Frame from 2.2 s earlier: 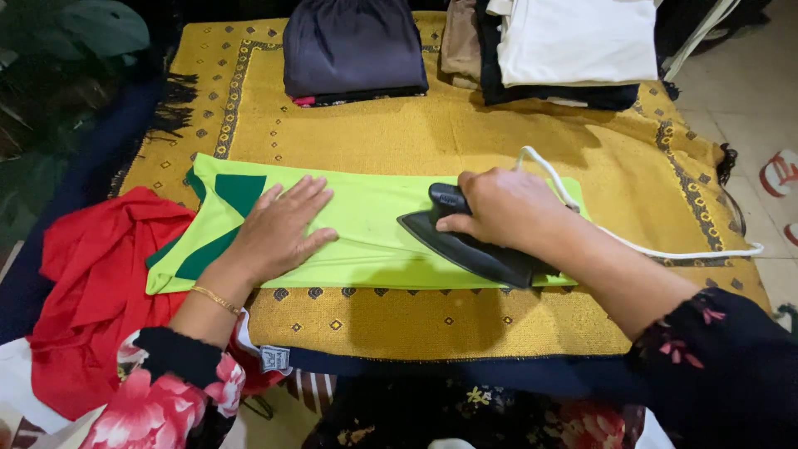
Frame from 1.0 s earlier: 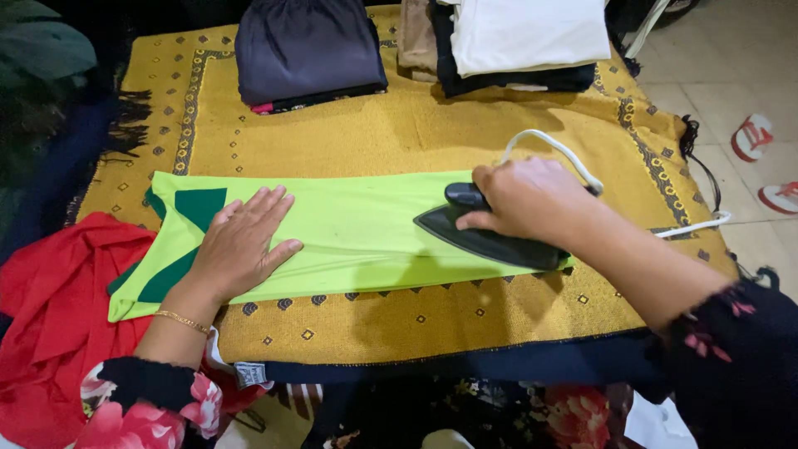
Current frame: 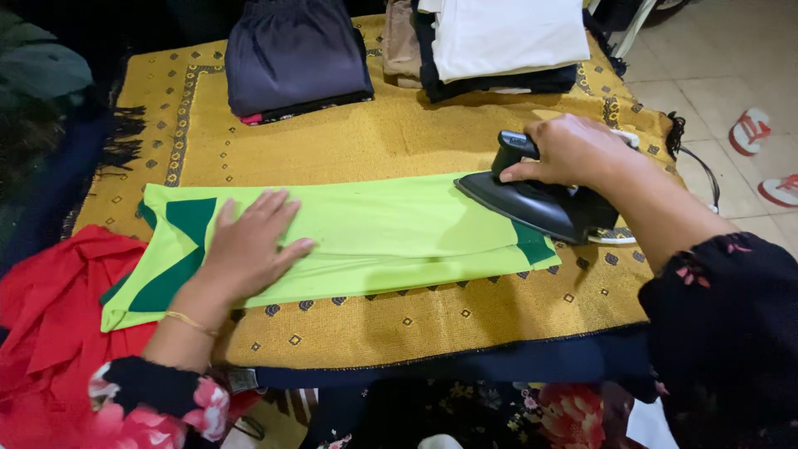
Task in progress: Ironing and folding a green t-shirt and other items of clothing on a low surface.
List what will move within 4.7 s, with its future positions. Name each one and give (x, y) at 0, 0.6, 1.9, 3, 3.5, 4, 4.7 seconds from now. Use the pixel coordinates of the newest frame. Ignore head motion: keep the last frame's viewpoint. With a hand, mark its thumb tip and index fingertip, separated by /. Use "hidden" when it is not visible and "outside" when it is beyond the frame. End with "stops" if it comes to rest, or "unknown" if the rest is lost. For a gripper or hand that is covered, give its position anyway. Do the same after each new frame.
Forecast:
black clothes iron: (539, 198) (557, 161) (507, 181) (507, 176) (508, 157) (452, 178) (438, 174)
left hand: (311, 245)/(293, 201) (376, 259)/(360, 203) (376, 257)/(357, 202) (377, 257)/(356, 199) (375, 256)/(354, 199) (383, 255)/(333, 189) (379, 257)/(328, 183)
right hand: (503, 186)/(537, 150) (528, 144)/(558, 119) (477, 179)/(501, 141) (475, 173)/(498, 136) (483, 154)/(510, 117) (422, 175)/(445, 136) (410, 167)/(435, 134)

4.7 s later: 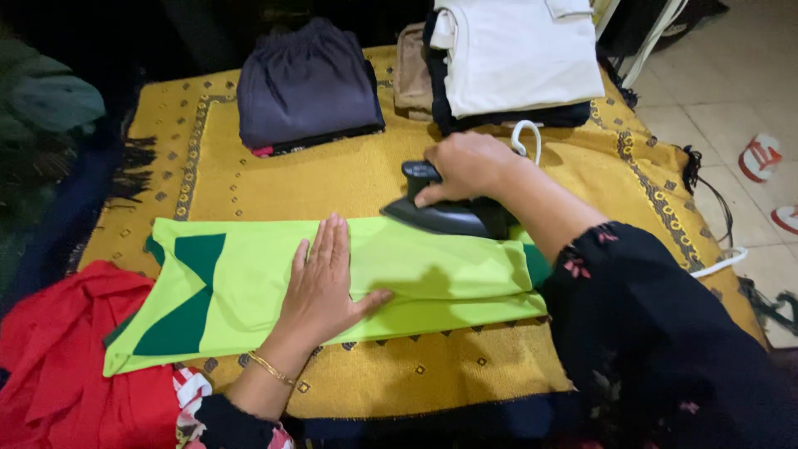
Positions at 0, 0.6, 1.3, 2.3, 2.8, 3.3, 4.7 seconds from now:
black clothes iron: (449, 210) (423, 213) (390, 214) (329, 212) (340, 213) (421, 209) (650, 163)
left hand: (389, 295)/(338, 219) (384, 283)/(322, 211) (344, 280)/(269, 239) (341, 278)/(261, 231) (341, 279)/(260, 233) (340, 279)/(269, 231) (340, 282)/(285, 234)
right hand: (421, 203)/(445, 169) (391, 219)/(411, 180) (363, 220)/(381, 182) (299, 219)/(318, 179) (308, 219)/(328, 181) (389, 210)/(414, 171) (660, 151)/(685, 156)

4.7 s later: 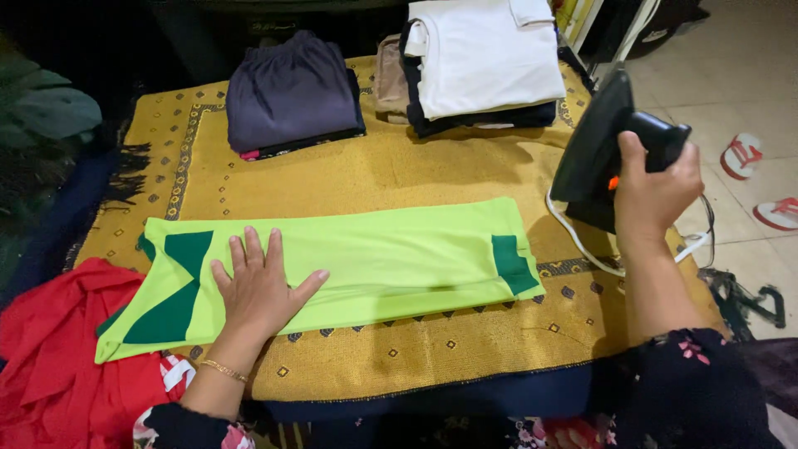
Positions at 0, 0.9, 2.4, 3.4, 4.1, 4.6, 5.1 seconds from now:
black clothes iron: (614, 156) (626, 185) (614, 192) stops
lime green t-shirt: (334, 269) (334, 269) (326, 271) (287, 274) (277, 280) stops
left hand: (325, 276)/(272, 231) (325, 271)/(278, 228) (336, 281)/(322, 236) (313, 271)/(325, 230) (284, 320)/(310, 269) (342, 307)/(327, 237) (329, 274)/(313, 220)
right hand: (622, 144)/(646, 148) (672, 197)/(699, 200) (478, 241)/(508, 197) (367, 273)/(378, 229) (364, 322)/(371, 227) (366, 298)/(389, 224) (614, 246)/(655, 247)

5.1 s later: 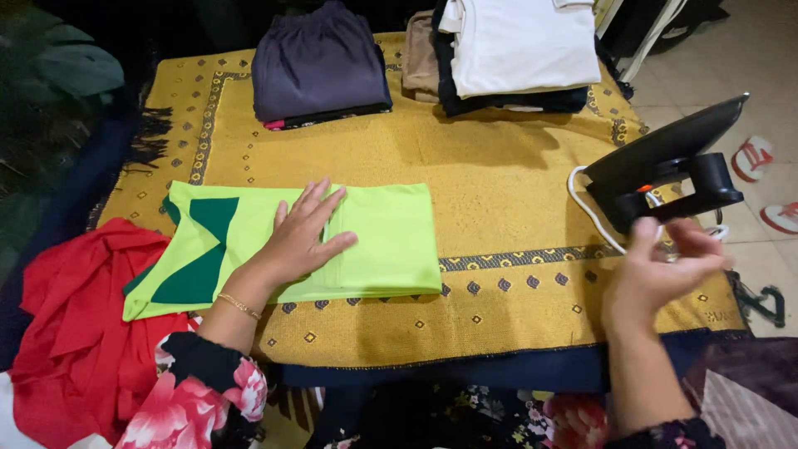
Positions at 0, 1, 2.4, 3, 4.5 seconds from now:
black clothes iron: (661, 168) (418, 216) (394, 218) (385, 220) (366, 259)
left hand: (356, 245)/(339, 191) (308, 232)/(284, 189) (250, 201)/(233, 172) (244, 201)/(228, 172) (241, 204)/(229, 176)
right hand: (644, 228)/(686, 229) (381, 192)/(414, 155) (351, 201)/(383, 174) (343, 199)/(373, 169) (341, 265)/(371, 225)

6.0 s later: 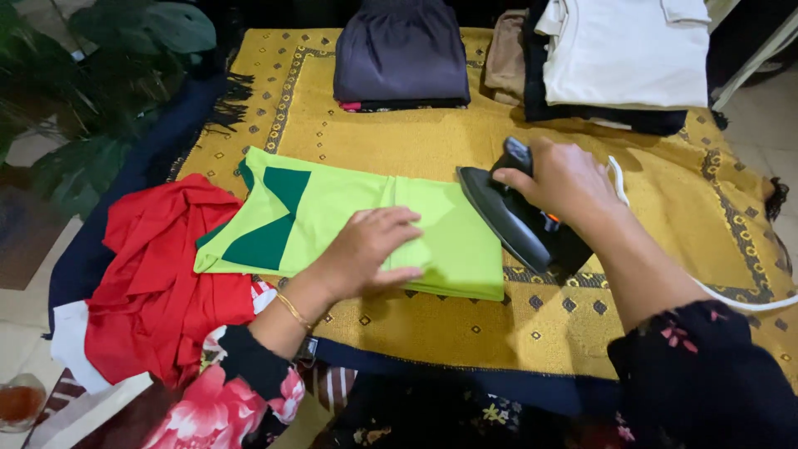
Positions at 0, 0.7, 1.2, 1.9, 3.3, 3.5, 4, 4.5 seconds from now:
black clothes iron: (526, 215) (634, 147) (605, 146) (590, 141) stops
lime green t-shirt: (359, 228) (359, 228) (359, 228) (359, 228) (399, 227) (438, 236) (386, 219) (361, 221)
left hand: (416, 271)/(416, 233) (420, 300)/(430, 240) (371, 214)/(357, 189) (369, 212)/(357, 189) (338, 190)/(331, 173) (337, 194)/(332, 177) (288, 155)/(340, 175) (333, 202)/(340, 168)
right hand: (495, 181)/(533, 166) (665, 160)/(688, 159) (612, 173)/(638, 169) (584, 173)/(618, 168) (499, 226)/(521, 185) (538, 231)/(563, 181) (410, 182)/(407, 161) (448, 189)/(434, 169)

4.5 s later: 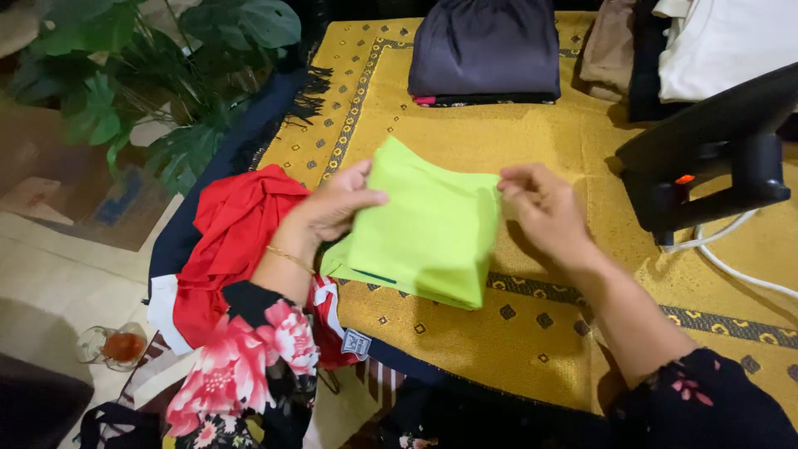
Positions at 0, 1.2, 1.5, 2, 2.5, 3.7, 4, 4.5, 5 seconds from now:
lime green t-shirt: (418, 227) (403, 230) (409, 229) (402, 236) (409, 234) (425, 149) (442, 185) (452, 207) (448, 207)
left hand: (391, 201)/(402, 166) (380, 169)/(361, 144) (389, 198)/(373, 177) (401, 240)/(386, 170) (392, 215)/(364, 153) (377, 144)/(374, 101) (379, 194)/(379, 182) (423, 266)/(416, 223) (367, 238)/(371, 220)
right hand: (517, 196)/(503, 173) (472, 185)/(484, 161) (480, 186)/(485, 187) (479, 181)/(490, 184) (450, 232)/(484, 178) (481, 170)/(475, 140) (503, 211)/(488, 201) (479, 212)/(496, 162) (466, 236)/(498, 170)

